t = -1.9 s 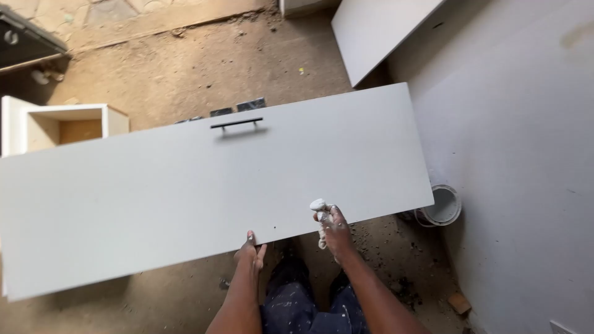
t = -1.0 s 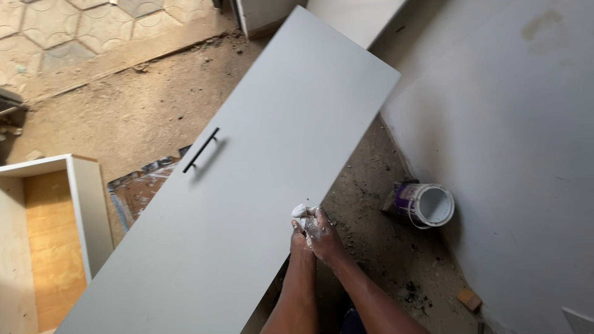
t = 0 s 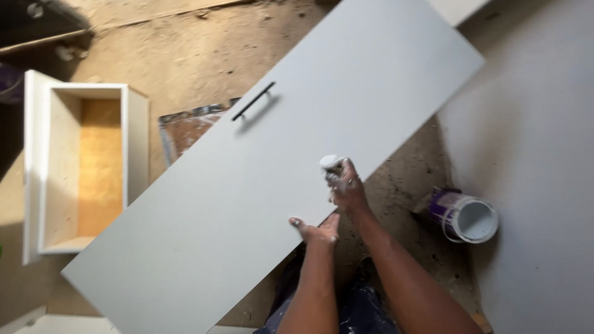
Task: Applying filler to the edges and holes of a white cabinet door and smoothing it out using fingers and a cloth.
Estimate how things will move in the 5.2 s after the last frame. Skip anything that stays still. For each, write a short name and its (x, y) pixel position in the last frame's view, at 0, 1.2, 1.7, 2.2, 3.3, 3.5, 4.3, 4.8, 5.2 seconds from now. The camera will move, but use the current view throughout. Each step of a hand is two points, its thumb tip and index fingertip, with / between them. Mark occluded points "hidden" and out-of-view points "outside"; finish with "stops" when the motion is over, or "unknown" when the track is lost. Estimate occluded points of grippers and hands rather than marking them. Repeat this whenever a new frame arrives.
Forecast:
white cabinet door with black handle: (277, 160) (249, 178) (239, 189) (234, 199) (240, 139) (240, 139) (240, 139) (240, 139) hidden
white wadded cloth dauber: (330, 169) (324, 217) (318, 228) (323, 215) (483, 258) (485, 237) (476, 228) (472, 223) (469, 227)
left hand: (294, 221)/(320, 223) (256, 234)/(257, 256) (244, 243)/(251, 255) (260, 251)/(267, 256) (402, 245)/(403, 248) (424, 249)/(427, 248) (457, 242)/(446, 236) (458, 243)/(449, 239) (460, 245)/(448, 242)
right hand: (326, 174)/(329, 168) (329, 205)/(323, 205) (320, 215)/(316, 214) (320, 204)/(323, 202) (485, 257)/(486, 255) (488, 240)/(488, 237) (462, 220)/(461, 220) (481, 221)/(473, 216) (471, 222)/(469, 219)

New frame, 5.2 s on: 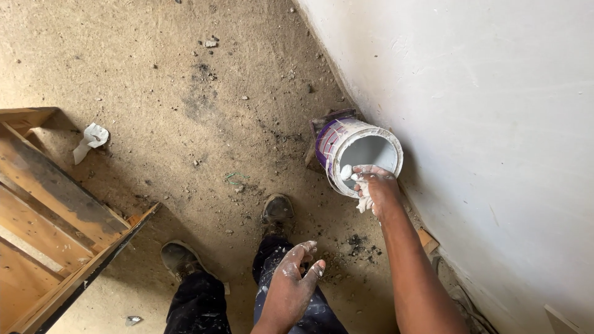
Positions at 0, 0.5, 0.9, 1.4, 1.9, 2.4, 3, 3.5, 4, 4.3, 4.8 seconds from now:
white wadded cloth dauber: (357, 184) (361, 180) (365, 179) (349, 187) (361, 159) (361, 171) (361, 184) (358, 185) stops
left hand: (322, 260)/(315, 244) (325, 262)/(320, 247) (322, 263)/(316, 247) (321, 266)/(319, 252) (320, 263)/(317, 249) (316, 259)/(313, 246) (319, 260)/(317, 248) (319, 265)/(316, 253) (312, 268)/(310, 255) (304, 272)/(304, 256) (285, 273)/(288, 258)
right hand: (359, 175)/(356, 171) (357, 163)/(360, 171) (367, 164)/(357, 171) (352, 190)/(350, 191) (357, 157)/(354, 161) (362, 154)/(363, 156) (370, 178)/(372, 172) (355, 170)/(367, 168) (354, 167)/(367, 164) (353, 169)/(365, 164) (354, 166)/(364, 168)

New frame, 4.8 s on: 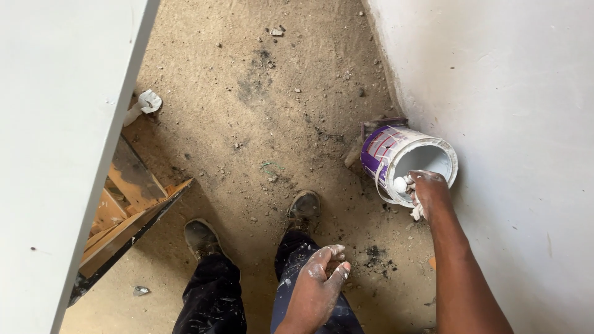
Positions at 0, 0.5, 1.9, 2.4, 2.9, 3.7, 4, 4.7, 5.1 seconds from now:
white wadded cloth dauber: (407, 188) (407, 189) (413, 190) (401, 187) (324, 163) outside outside outside outside
left hand: (346, 263)/(344, 250) (334, 262)/(335, 250) (352, 265)/(354, 255) (362, 260)/(362, 250) (326, 185)/(331, 220) outside outside outside unknown
right hand: (411, 173)/(418, 177) (412, 174)/(413, 177) (417, 173)/(415, 175) (401, 171)/(407, 169) (327, 157)/(316, 145) outside outside outside outside

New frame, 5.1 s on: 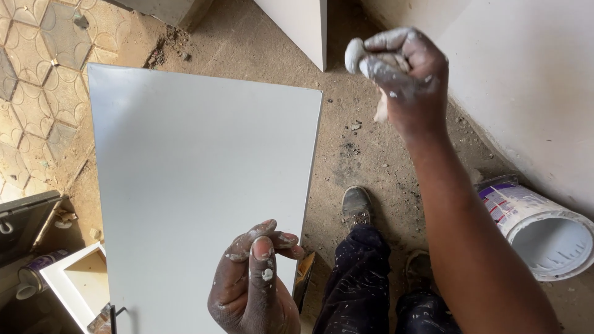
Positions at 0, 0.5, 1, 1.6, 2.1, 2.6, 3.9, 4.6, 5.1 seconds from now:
white wadded cloth dauber: (369, 64) (311, 281) (314, 259) (310, 299) (306, 326) outside outside (558, 313) (538, 215)
left hand: (259, 246)/(268, 237) (232, 284)/(242, 267) (240, 306)/(183, 324) outside outside outside outside outside outside
right hand: (363, 62)/(369, 51) (307, 285)/(308, 278) (322, 260)/(321, 258) (308, 292)/(317, 288) (302, 322)/(302, 315) outside outside (559, 313)/(561, 300) (536, 224)/(535, 215)

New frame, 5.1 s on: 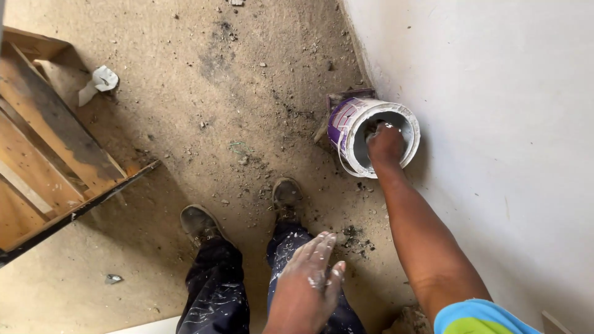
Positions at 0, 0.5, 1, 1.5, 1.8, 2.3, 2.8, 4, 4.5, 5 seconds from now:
white wadded cloth dauber: (379, 130) (376, 136) (378, 164) (380, 157) (373, 158) (166, 273) (31, 300) (16, 227) (20, 199) outside
left hand: (345, 265)/(333, 235) (328, 257)/(319, 234) (321, 266)/(314, 245) (313, 276)/(307, 253) (293, 285)/(290, 262) outside outside outside outside outside
right hand: (375, 137)/(376, 131) (379, 132)/(381, 140) (379, 160)/(377, 154) (380, 142)/(388, 142) (370, 142)/(393, 139) (161, 275)/(158, 260) (20, 301)/(42, 278) (15, 214)/(14, 219) (13, 189)/(15, 184) outside

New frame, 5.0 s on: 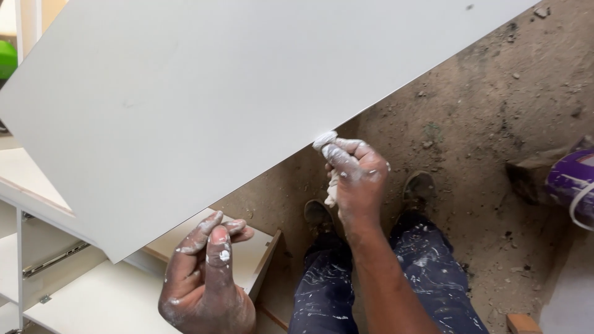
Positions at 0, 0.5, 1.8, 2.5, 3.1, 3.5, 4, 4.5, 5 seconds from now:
white wadded cloth dauber: (329, 155) (289, 179) (406, 207) outside outside outside outside outside (395, 232)
left hand: (218, 231)/(215, 221) (194, 182)/(136, 163) (294, 200)/(276, 178) outside outside outside outside/(589, 250) (569, 267)/(547, 244) (341, 257)/(347, 251)
right hand: (326, 146)/(328, 147) (290, 167)/(293, 166) (410, 204)/(406, 195) outside outside outside outside outside (397, 241)/(394, 224)

